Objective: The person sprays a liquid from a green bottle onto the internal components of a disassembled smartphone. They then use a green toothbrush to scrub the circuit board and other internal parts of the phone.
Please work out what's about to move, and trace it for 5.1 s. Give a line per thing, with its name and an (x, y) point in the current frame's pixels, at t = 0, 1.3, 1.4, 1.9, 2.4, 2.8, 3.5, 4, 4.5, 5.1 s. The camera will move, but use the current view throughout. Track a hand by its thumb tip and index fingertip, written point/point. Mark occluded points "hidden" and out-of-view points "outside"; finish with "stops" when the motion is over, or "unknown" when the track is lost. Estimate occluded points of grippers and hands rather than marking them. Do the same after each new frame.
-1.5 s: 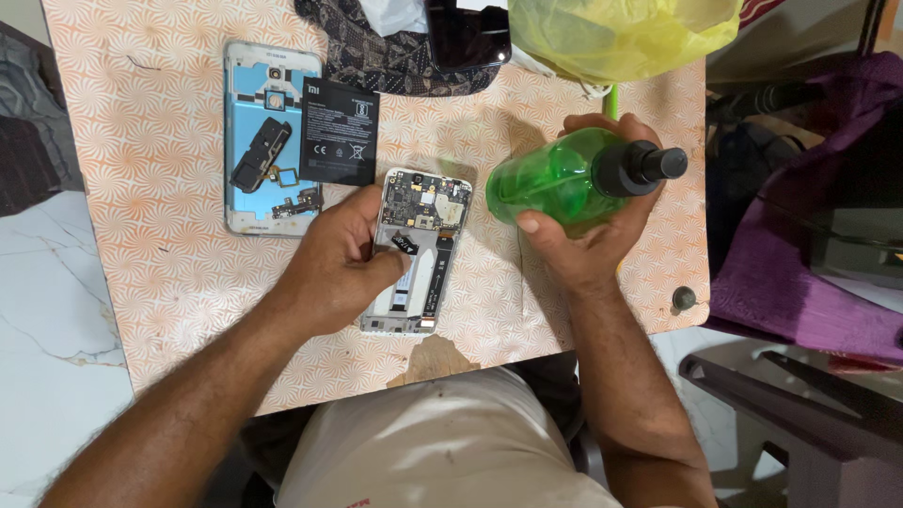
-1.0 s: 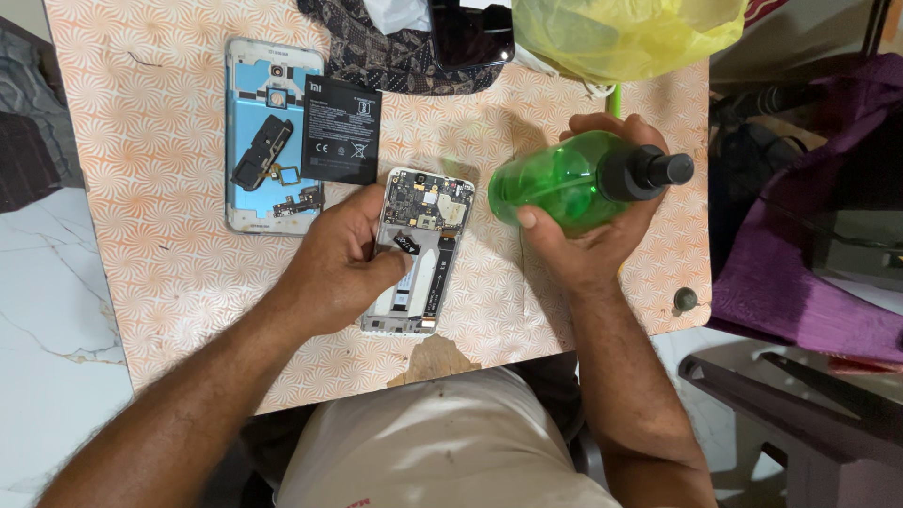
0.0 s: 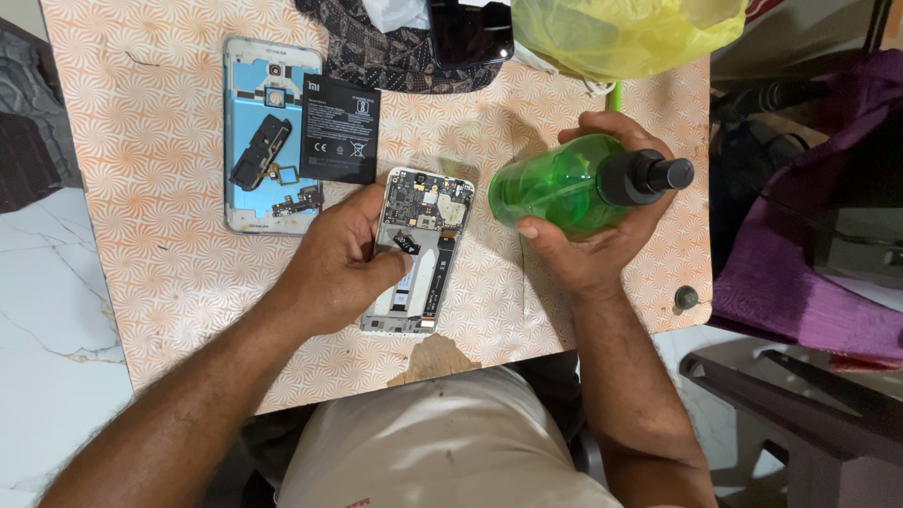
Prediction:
green spray bottle: (573, 186) (571, 184) (571, 185) (572, 184) (574, 183) (575, 183) (573, 180) (588, 187) (581, 159) (626, 345)
opened smartphone with exposed circuit board: (419, 253) (418, 253) (419, 253) (417, 252) (418, 250) (420, 251) (418, 248) (426, 243) (317, 219) (443, 260)
left hand: (406, 263)/(431, 208) (409, 263)/(434, 206) (408, 263)/(433, 209) (409, 262)/(434, 209) (409, 261)/(434, 209) (406, 261)/(433, 207) (406, 260)/(431, 208) (416, 255)/(442, 196) (299, 241)/(309, 173) (421, 259)/(472, 189)
right hand: (518, 224)/(630, 139) (523, 216)/(633, 145) (523, 215)/(631, 145) (524, 213)/(632, 145) (524, 212)/(635, 145) (524, 213)/(635, 147) (523, 212)/(634, 141) (534, 235)/(668, 135) (505, 237)/outside (696, 351)/(658, 154)

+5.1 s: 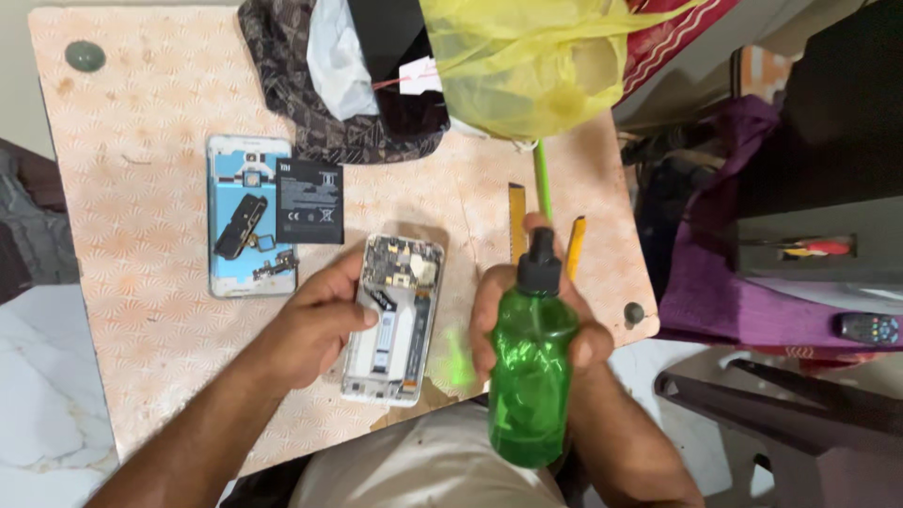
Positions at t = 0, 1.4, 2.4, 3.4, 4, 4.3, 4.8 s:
green spray bottle: (532, 360) (501, 264) (509, 270) (527, 356) (473, 332) (462, 327) (461, 329)
opened smartphone with exposed circuit board: (394, 319) (382, 303) (386, 308) (384, 306) (388, 314) stops
left hand: (374, 321)/(410, 258) (368, 318)/(386, 265) (374, 319)/(386, 262) (372, 323)/(394, 259) (371, 323)/(403, 251) (372, 328)/(408, 266) (374, 326)/(408, 274)
right hand: (579, 354)/(529, 216) (466, 286)/(548, 219) (491, 315)/(543, 219) (536, 388)/(569, 231) (453, 347)/(443, 260) (447, 346)/(428, 259) (443, 347)/(427, 266)

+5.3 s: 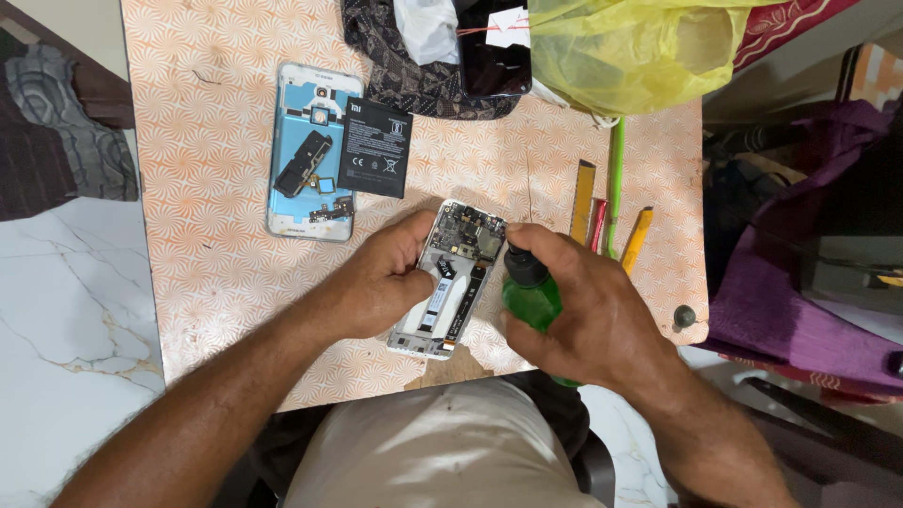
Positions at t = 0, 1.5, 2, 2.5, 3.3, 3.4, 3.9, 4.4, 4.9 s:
green spray bottle: (535, 303) (553, 311) (560, 313) (611, 292) (746, 134) (739, 137) stops
green toothbrush: (617, 188) (617, 188) (617, 188) (617, 188) (617, 188) (617, 188) (616, 190) (683, 217) (658, 268)
left hand: (428, 285)/(472, 243) (430, 281)/(472, 219) (428, 278)/(471, 211) (426, 276)/(465, 211) (430, 266)/(469, 202) (429, 264)/(466, 208) (429, 270)/(471, 214) (430, 273)/(469, 202) (428, 287)/(472, 234)
right hand: (509, 313)/(519, 228) (529, 321)/(554, 228) (537, 318)/(564, 236) (584, 299)/(674, 226) (696, 134)/(893, 87) (730, 152)/outside (636, 186)/(650, 166) (703, 278)/(702, 229) (844, 416)/(862, 385)

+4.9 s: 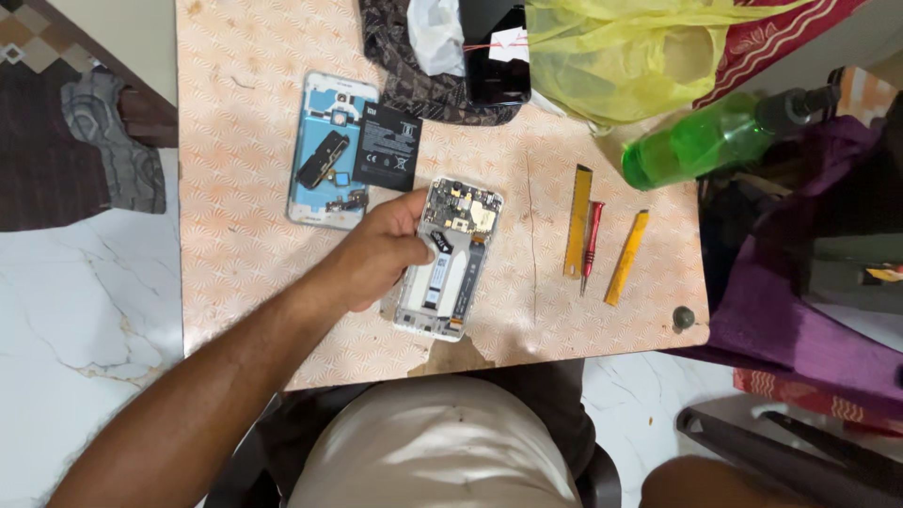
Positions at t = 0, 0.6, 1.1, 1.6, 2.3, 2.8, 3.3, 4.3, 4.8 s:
green toothbrush: (639, 241) (610, 300) (592, 248) (548, 250) (555, 261) (554, 238) (540, 243) (512, 241) (513, 248)
left hand: (432, 260)/(471, 212) (435, 257)/(465, 206) (436, 249)/(478, 197) (444, 261)/(469, 207) (442, 262)/(469, 205) (442, 266)/(470, 221) (447, 265)/(475, 223) (450, 258)/(473, 236) (454, 256)/(467, 228)
right hand: (807, 357)/(820, 327) (608, 339)/(582, 274) (569, 278)/(599, 219) (570, 261)/(565, 242) (583, 271)/(577, 256) (574, 258)/(567, 240) (566, 257)/(561, 241) (541, 251)/(531, 233) (546, 254)/(537, 243)

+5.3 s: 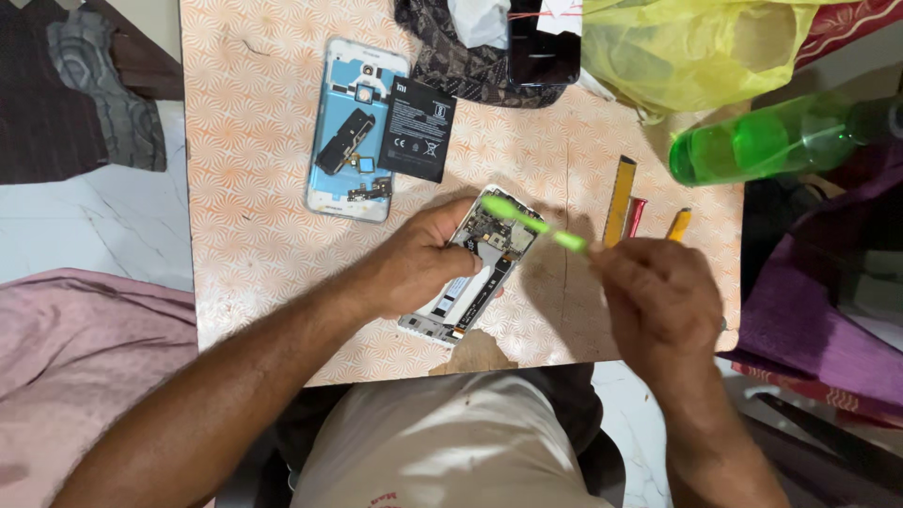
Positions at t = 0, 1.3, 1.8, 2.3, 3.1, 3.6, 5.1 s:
green toothbrush: (569, 240) (582, 240) (580, 243) (558, 253) (555, 263) (565, 237) (564, 263)
left hand: (479, 265)/(508, 231) (476, 287)/(510, 223) (473, 293)/(505, 245) (472, 287)/(507, 260) (471, 287)/(504, 263) (471, 288)/(506, 267) (467, 282)/(500, 248)
right hand: (592, 269)/(587, 257) (603, 267)/(598, 260) (600, 265)/(599, 264) (581, 274)/(577, 261) (588, 280)/(584, 267) (587, 263)/(587, 245) (594, 288)/(592, 271)

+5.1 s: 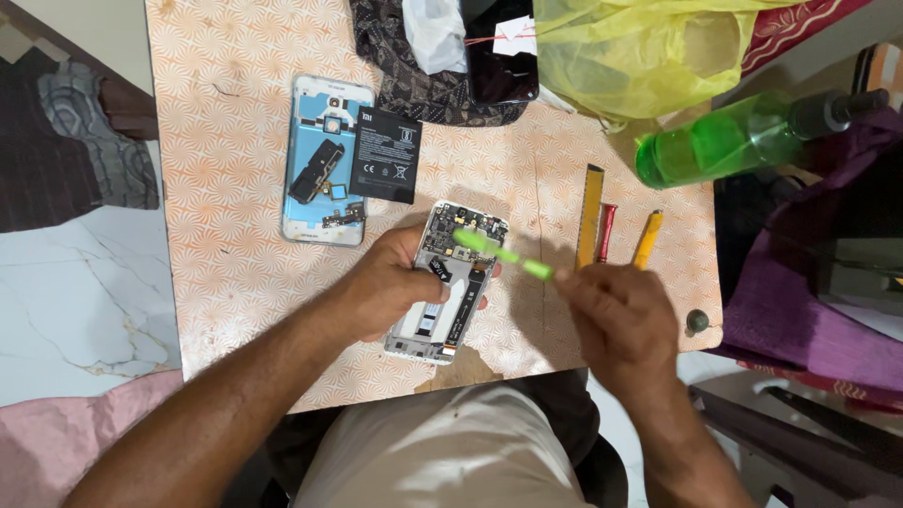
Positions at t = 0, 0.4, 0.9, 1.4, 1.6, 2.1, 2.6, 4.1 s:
green toothbrush: (538, 268) (559, 253) (569, 269) (547, 285) (548, 282) (558, 272) (581, 280) (565, 233)
left hand: (446, 295)/(476, 258) (443, 294)/(478, 253) (435, 295)/(473, 249) (439, 299)/(475, 254) (437, 298)/(474, 256) (435, 296)/(475, 249) (436, 295)/(473, 247) (432, 278)/(471, 238)
right hand: (570, 290)/(564, 274) (581, 283)/(572, 269) (585, 296)/(585, 287) (581, 299)/(576, 287) (581, 298)/(576, 286) (580, 296)/(574, 286) (595, 299)/(598, 289) (584, 258)/(582, 241)

